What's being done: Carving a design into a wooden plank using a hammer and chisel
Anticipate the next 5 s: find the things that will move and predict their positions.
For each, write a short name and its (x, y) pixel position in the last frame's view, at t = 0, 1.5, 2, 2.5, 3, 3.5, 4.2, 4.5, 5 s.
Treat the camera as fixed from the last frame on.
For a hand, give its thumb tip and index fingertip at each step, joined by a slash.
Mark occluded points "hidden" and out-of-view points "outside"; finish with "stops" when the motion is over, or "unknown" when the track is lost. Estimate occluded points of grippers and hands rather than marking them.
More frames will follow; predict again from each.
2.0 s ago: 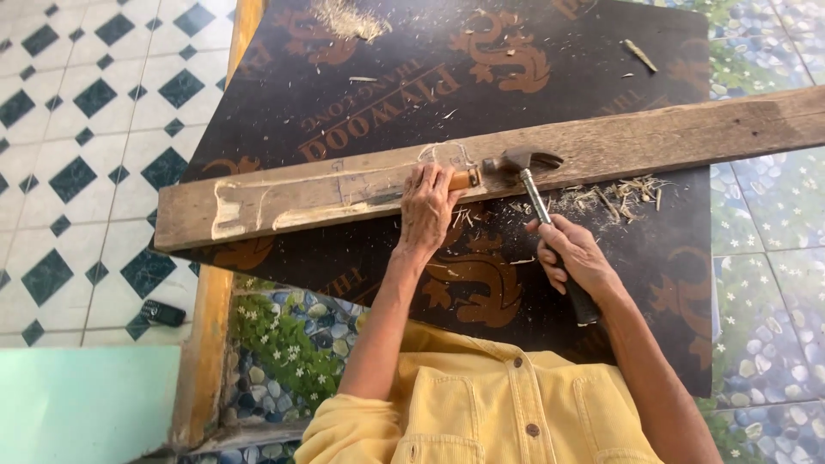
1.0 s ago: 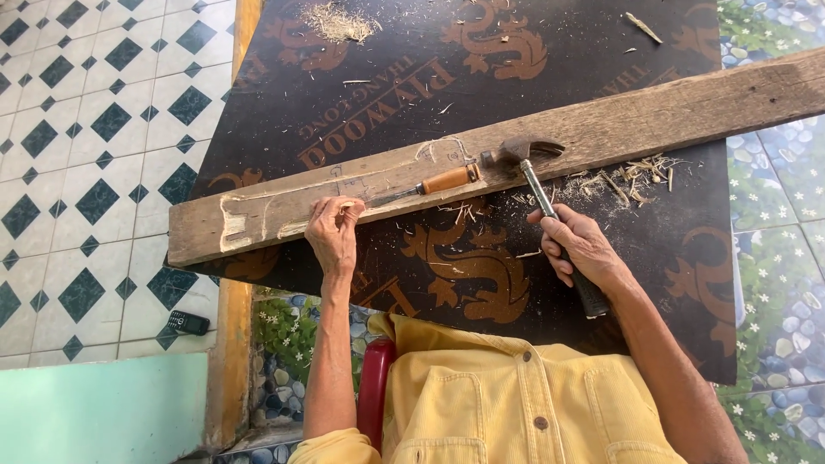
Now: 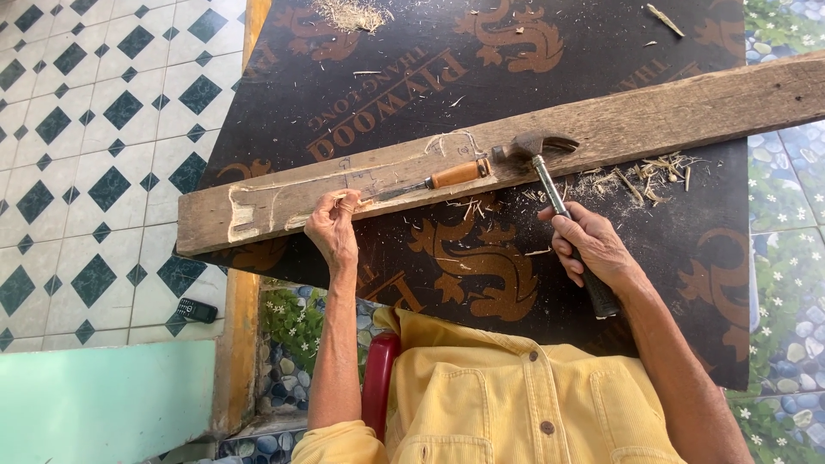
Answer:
claw hammer with black grip: (562, 213) (564, 216) (605, 248) (603, 244) (576, 223) stops
chisel with orange wooden handle: (429, 182) (429, 182) (429, 182) (429, 182) (429, 182) (438, 184) (356, 153) (455, 177) (440, 179)
left hand: (355, 191)/(357, 196) (232, 230)/(213, 226) unknown
right hand: (555, 216)/(542, 219) (556, 229)/(545, 227) (595, 253)/(585, 255) (591, 250)/(582, 250) (571, 230)/(557, 227) (569, 228)/(554, 228) stops

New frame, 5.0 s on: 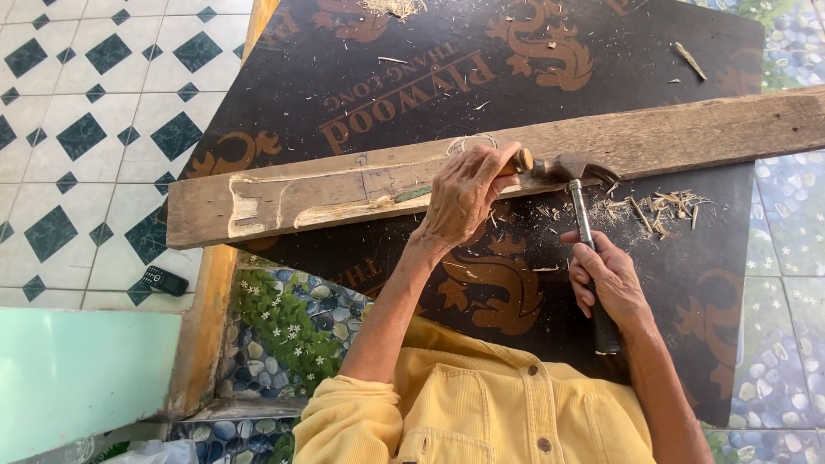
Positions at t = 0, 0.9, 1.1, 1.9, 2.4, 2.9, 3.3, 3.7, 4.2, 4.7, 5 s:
claw hammer with black grip: (585, 237) (585, 236) (586, 236) (573, 225) (588, 222) (606, 212) (606, 211) (605, 214) (567, 222) (575, 222) (579, 214)
chisel with orange wooden handle: (464, 179) (453, 178) (454, 177) (450, 180) stops
left hand: (518, 179)/(519, 143) (508, 172)/(503, 146) (504, 175)/(498, 150) (503, 174)/(493, 159) (499, 174)/(490, 157) (496, 174)/(488, 159) (497, 173)/(488, 156) (495, 176)/(486, 156) stops
right hand: (578, 244)/(563, 242) (577, 244)/(562, 242) (583, 243)/(566, 242) (575, 230)/(557, 228) (587, 229)/(568, 225) (595, 222)/(579, 216) (594, 219)/(577, 212) (594, 223)/(576, 217) (573, 228)/(555, 224) (576, 230)/(559, 227) (573, 223)/(557, 220)

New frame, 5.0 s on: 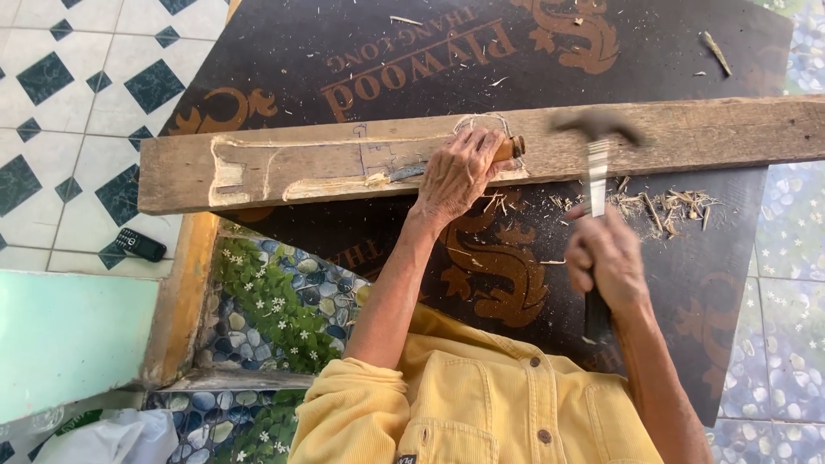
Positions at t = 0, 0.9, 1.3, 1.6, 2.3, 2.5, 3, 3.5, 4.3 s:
claw hammer with black grip: (597, 209) (596, 216) (577, 223) (577, 220) (580, 220) (581, 220) (580, 219) (639, 213) (620, 219)
chisel with orange wooden handle: (455, 162) (451, 163) (451, 162) (452, 163) (434, 145) (459, 156) (457, 174) (450, 164) (448, 164)
left hand: (503, 164)/(498, 141) (498, 163)/(492, 143) (502, 162)/(495, 142) (502, 166)/(494, 146) (478, 144)/(474, 116) (498, 157)/(495, 132) (516, 184)/(508, 164) (506, 170)/(493, 147) (505, 170)/(493, 145)
right hand: (590, 219)/(572, 213) (596, 223)/(579, 219) (572, 230)/(557, 227) (572, 226)/(557, 224) (573, 225)/(558, 222) (573, 224)/(557, 222) (573, 225)/(558, 223) (629, 219)/(609, 213) (609, 226)/(591, 219)

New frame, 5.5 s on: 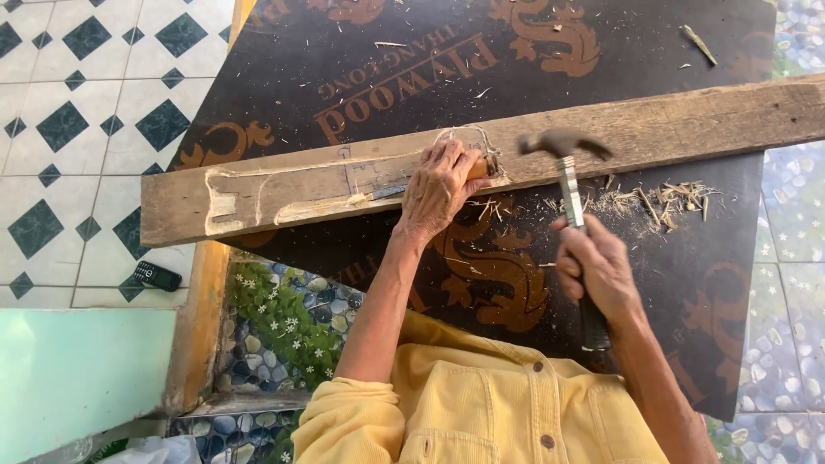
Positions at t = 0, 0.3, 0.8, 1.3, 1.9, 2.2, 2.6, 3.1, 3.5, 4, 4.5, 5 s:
claw hammer with black grip: (576, 222) (558, 222) (568, 223) (561, 222) (560, 219) (561, 221) (560, 219) (561, 221) (583, 221) (578, 220) (597, 213) (582, 210)
chisel with orange wooden handle: (434, 179) (433, 176) (431, 178) (430, 178) (431, 179) (425, 175) (369, 157) (429, 186) (429, 179) (425, 180) stops
left hand: (484, 180)/(476, 157) (486, 180)/(478, 155) (489, 179)/(477, 155) (489, 179)/(474, 157) (484, 180)/(475, 160) (477, 171)/(466, 146) (410, 146)/(402, 119) (493, 188)/(486, 163) (487, 178)/(473, 160) (483, 180)/(468, 162) stops
right hand: (574, 231)/(558, 227) (557, 233)/(543, 230) (569, 233)/(551, 230) (554, 231)/(542, 230) (554, 229)/(541, 227) (553, 229)/(540, 228) (555, 228)/(541, 226) (554, 228)/(540, 227) (580, 227)/(563, 225) (574, 232)/(558, 226) (582, 224)/(567, 218) (568, 225)/(555, 219)

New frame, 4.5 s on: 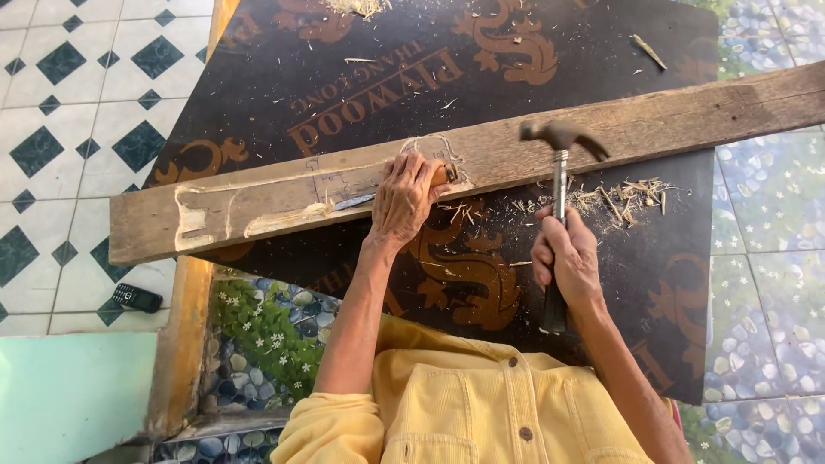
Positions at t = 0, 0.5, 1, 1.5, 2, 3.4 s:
claw hammer with black grip: (558, 213) (544, 210) (517, 224) stops
chisel with orange wooden handle: (394, 191) (392, 188) (391, 188) (329, 166) (316, 166) (391, 193)
left hand: (450, 186)/(436, 168) (448, 185)/(433, 167) (444, 184)/(434, 163) (356, 159)/(355, 131) (339, 169)/(344, 135) (448, 190)/(437, 167)
right hand: (545, 223)/(531, 219) (532, 225)/(520, 220) (511, 232)/(499, 230) stops

